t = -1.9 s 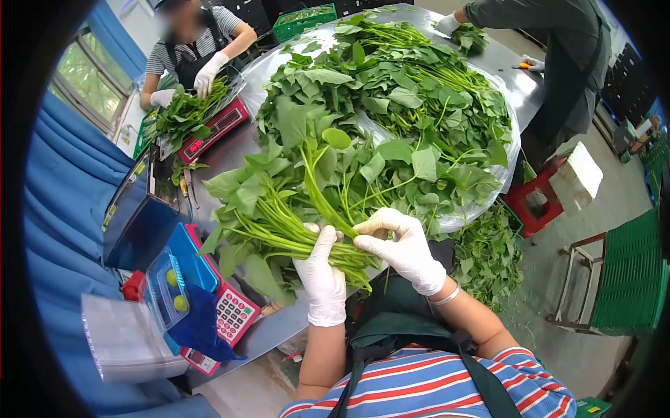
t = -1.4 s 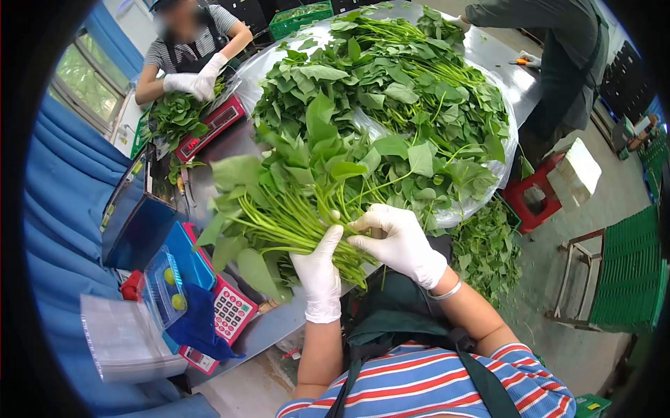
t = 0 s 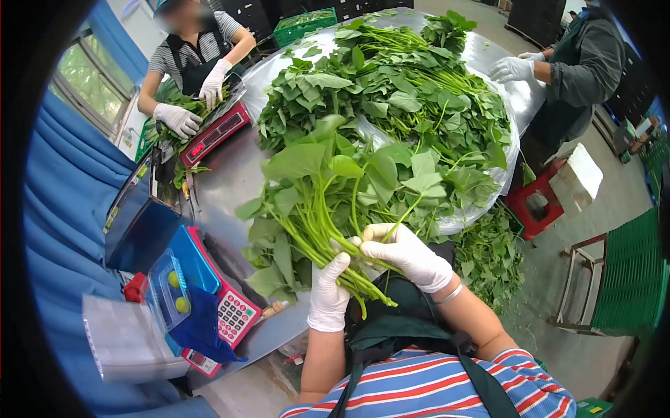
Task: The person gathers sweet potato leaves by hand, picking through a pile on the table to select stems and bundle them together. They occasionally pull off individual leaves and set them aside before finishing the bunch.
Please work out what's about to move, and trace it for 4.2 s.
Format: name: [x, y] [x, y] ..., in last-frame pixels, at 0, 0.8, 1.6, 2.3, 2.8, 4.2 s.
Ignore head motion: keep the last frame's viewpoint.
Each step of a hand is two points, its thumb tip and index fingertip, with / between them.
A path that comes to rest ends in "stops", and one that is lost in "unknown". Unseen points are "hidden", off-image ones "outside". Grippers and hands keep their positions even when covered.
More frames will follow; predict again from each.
bundle of sweet potato stems: [319, 214] [258, 238] [301, 217] [246, 229] [280, 217] [306, 218]
left hand: [344, 254]/[336, 235] [273, 252]/[266, 241] [356, 235]/[331, 220] [291, 230]/[281, 228] [333, 229]/[320, 225] [369, 255]/[356, 241]
right hand: [362, 249]/[362, 255] [368, 235]/[369, 222] [365, 244]/[360, 228] [433, 197]/[443, 175] [367, 229]/[371, 232] [378, 232]/[368, 227]

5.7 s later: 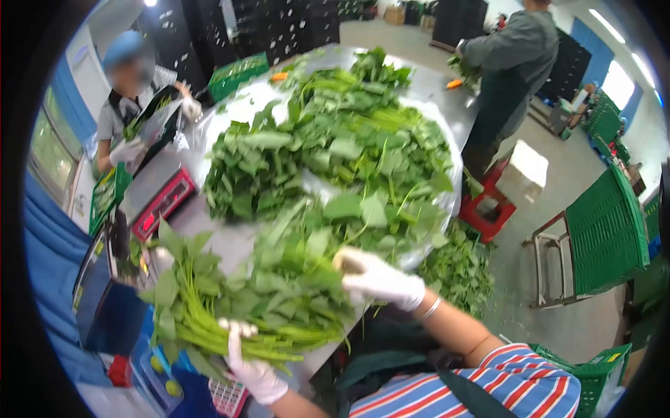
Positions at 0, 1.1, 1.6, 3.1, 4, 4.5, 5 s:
bundle of sweet potato stems: [204, 313] [244, 301] [241, 304] [256, 293] [273, 291] [272, 291] [266, 294]
left hand: [236, 331]/[226, 321] [292, 317]/[273, 302] [289, 316]/[275, 307] [311, 312]/[294, 302] [325, 312]/[315, 299] [318, 310]/[309, 300] [315, 303]/[306, 299]
right hand: [340, 286]/[338, 277] [337, 317]/[326, 306] [341, 297]/[327, 271] [338, 324]/[330, 324] [342, 314]/[334, 326] [339, 308]/[336, 298] [340, 321]/[335, 318]

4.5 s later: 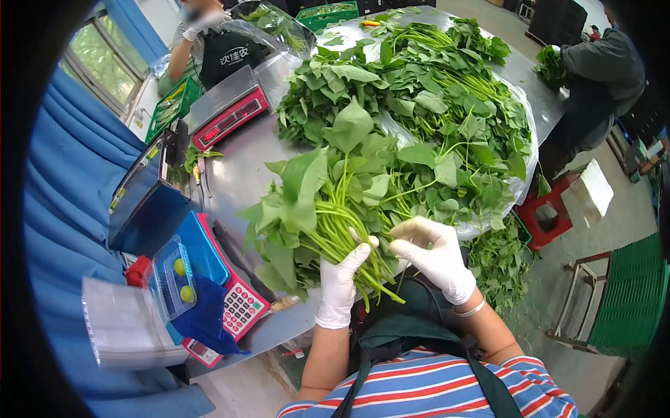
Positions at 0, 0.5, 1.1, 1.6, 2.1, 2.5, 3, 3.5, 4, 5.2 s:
bundle of sweet potato stems: [327, 214] [319, 216] [330, 213] [300, 215] [306, 217] [301, 217] [226, 259] [229, 263] [233, 256] [243, 261]
loose heap of sweet potato stems: hidden hidden hidden hidden hidden hidden [315, 239] [301, 247] [368, 164] [367, 189]
large-leafed sweet potato sprig: hidden hidden hidden [397, 210] [394, 215] [411, 209] hidden hidden hidden hidden
left hand: [367, 247]/[362, 235] [367, 239]/[359, 232] [386, 253]/[377, 236] [350, 237]/[343, 230] [353, 241]/[345, 235] [348, 241]/[341, 234] [263, 268]/[256, 261] [268, 277]/[260, 270] [272, 272]/[265, 266] [279, 273]/[272, 268]
right hand: [390, 250]/[391, 239] [387, 263]/[383, 260] [393, 250]/[387, 233] [419, 241]/[413, 232] [417, 247]/[411, 237] [425, 237]/[418, 229] [420, 227]/[410, 229] [346, 280]/[347, 230] [398, 208]/[415, 183] [354, 253]/[341, 236]

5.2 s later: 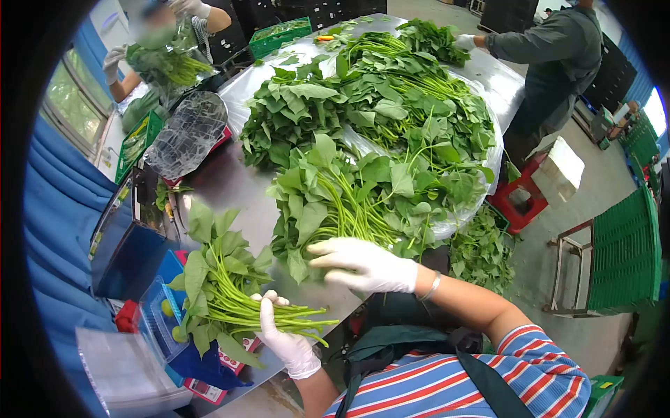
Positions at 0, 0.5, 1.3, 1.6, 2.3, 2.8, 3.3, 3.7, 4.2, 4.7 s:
bundle of sweet potato stems: [228, 295] [235, 286] [257, 256] [274, 234] [304, 228] [275, 247] [242, 249] [239, 255] [253, 245] [220, 269]
single sweet potato leaf: hidden hidden [397, 155] [363, 186] [362, 215] [398, 220] hidden hidden hidden hidden
leafy sweet potato stem: hidden hidden hidden hidden hidden hidden hidden [288, 183] [262, 213] hidden
left hand: [266, 302]/[258, 297] [271, 301]/[266, 291] [314, 269]/[298, 264] [334, 255]/[313, 245] [359, 259]/[335, 246] [329, 254]/[316, 254] [290, 254]/[277, 251] [291, 262]/[280, 256] [303, 271]/[290, 259] [260, 281]/[252, 271]
right hand: [336, 271]/[321, 256] [345, 247]/[361, 235] [394, 216]/[382, 209] [380, 251]/[371, 246] [372, 263]/[373, 257] [382, 265]/[378, 265] [397, 240]/[388, 222] [352, 250]/[350, 242] [342, 278]/[339, 272] [369, 231]/[378, 229]

